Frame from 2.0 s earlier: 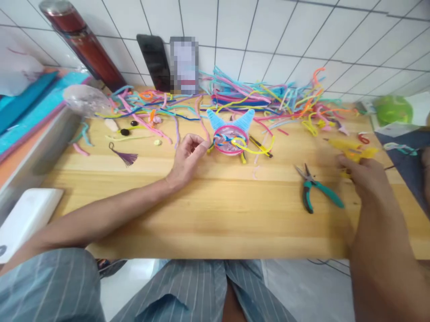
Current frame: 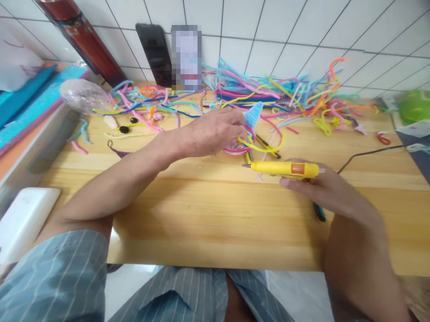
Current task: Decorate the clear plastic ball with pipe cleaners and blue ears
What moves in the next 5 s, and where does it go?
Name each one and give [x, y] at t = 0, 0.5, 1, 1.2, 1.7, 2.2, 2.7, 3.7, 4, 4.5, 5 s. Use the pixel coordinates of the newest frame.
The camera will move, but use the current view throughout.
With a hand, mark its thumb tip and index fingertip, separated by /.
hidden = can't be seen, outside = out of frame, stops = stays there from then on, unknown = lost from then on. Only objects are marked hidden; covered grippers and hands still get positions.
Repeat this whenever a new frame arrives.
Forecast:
yellow hot glue gun: [284, 169] [257, 174] [261, 174] [261, 174] [261, 174] [261, 174] [261, 174] [279, 163] [271, 154] [267, 151] [269, 150]
yellow pipe cleaner: [263, 149] [263, 149] [263, 149] [263, 149] [259, 141] [261, 138] [259, 133] stops
left hand: [234, 136]/[243, 141] [240, 139]/[247, 141] [245, 139]/[246, 140] [245, 139]/[247, 141] [243, 137]/[249, 139] [245, 139]/[247, 138] [245, 132]/[241, 140] [245, 128]/[241, 139] stops
right hand: [274, 185]/[280, 185] [268, 182]/[265, 179] [297, 193]/[285, 167] [282, 159]/[275, 145] [268, 144]/[266, 149] [272, 141]/[272, 147] [285, 145]/[289, 133] [280, 170]/[278, 164] [276, 161]/[273, 157] [271, 158]/[271, 157] [271, 159]/[272, 157]

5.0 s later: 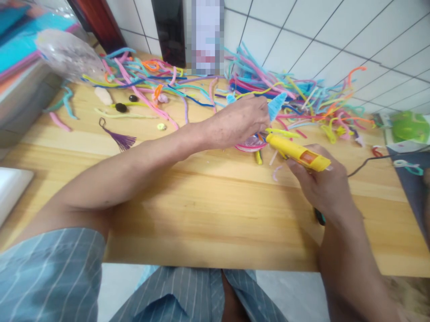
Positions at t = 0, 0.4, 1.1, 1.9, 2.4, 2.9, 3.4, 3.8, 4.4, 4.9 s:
yellow hot glue gun: [298, 152] [297, 152] [298, 151] [312, 156] outside outside [390, 189] stops
yellow pipe cleaner: [282, 131] [282, 131] [282, 131] [282, 131] [282, 131] [282, 131] [274, 137] [266, 135] [264, 136] [273, 139]
right hand: [288, 161]/[288, 158] [287, 161]/[288, 162] [287, 160]/[289, 161] [295, 165]/[295, 162] outside unknown

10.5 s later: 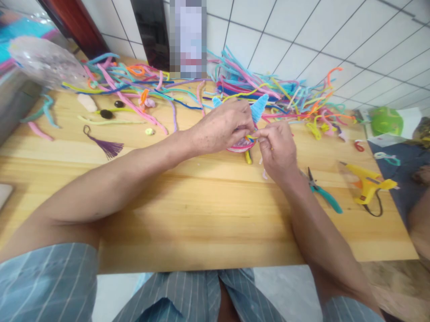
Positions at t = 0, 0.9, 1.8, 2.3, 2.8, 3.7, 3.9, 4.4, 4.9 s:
left hand: [250, 129]/[252, 136] [249, 133]/[252, 134] [248, 133]/[252, 135] [248, 132]/[251, 135] [249, 132]/[252, 134] [245, 125]/[251, 135] [250, 127]/[251, 135] [244, 129]/[248, 135] [244, 135]/[250, 135]
right hand: [258, 136]/[250, 136] [259, 138]/[251, 137] [256, 141]/[254, 132] [257, 141]/[251, 139] [254, 142]/[251, 139] [253, 145]/[247, 139] [253, 145]/[247, 140] [250, 145]/[246, 140] [249, 146]/[244, 137]

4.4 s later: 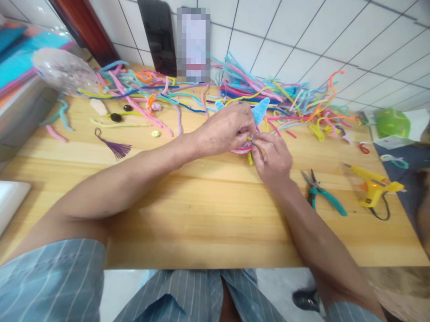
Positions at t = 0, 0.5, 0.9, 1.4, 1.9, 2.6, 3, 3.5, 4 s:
left hand: [247, 132]/[251, 138] [246, 137]/[252, 137] [250, 138]/[253, 138] [248, 136]/[251, 137] [247, 136]/[253, 137] [250, 138]/[253, 138] stops
right hand: [253, 147]/[248, 142] [251, 148]/[246, 139] [250, 148]/[245, 137] [249, 148]/[244, 138] [252, 148]/[250, 136] [249, 149]/[248, 137] [330, 131]/[332, 135] [334, 180]/[346, 188] [275, 167]/[270, 170]

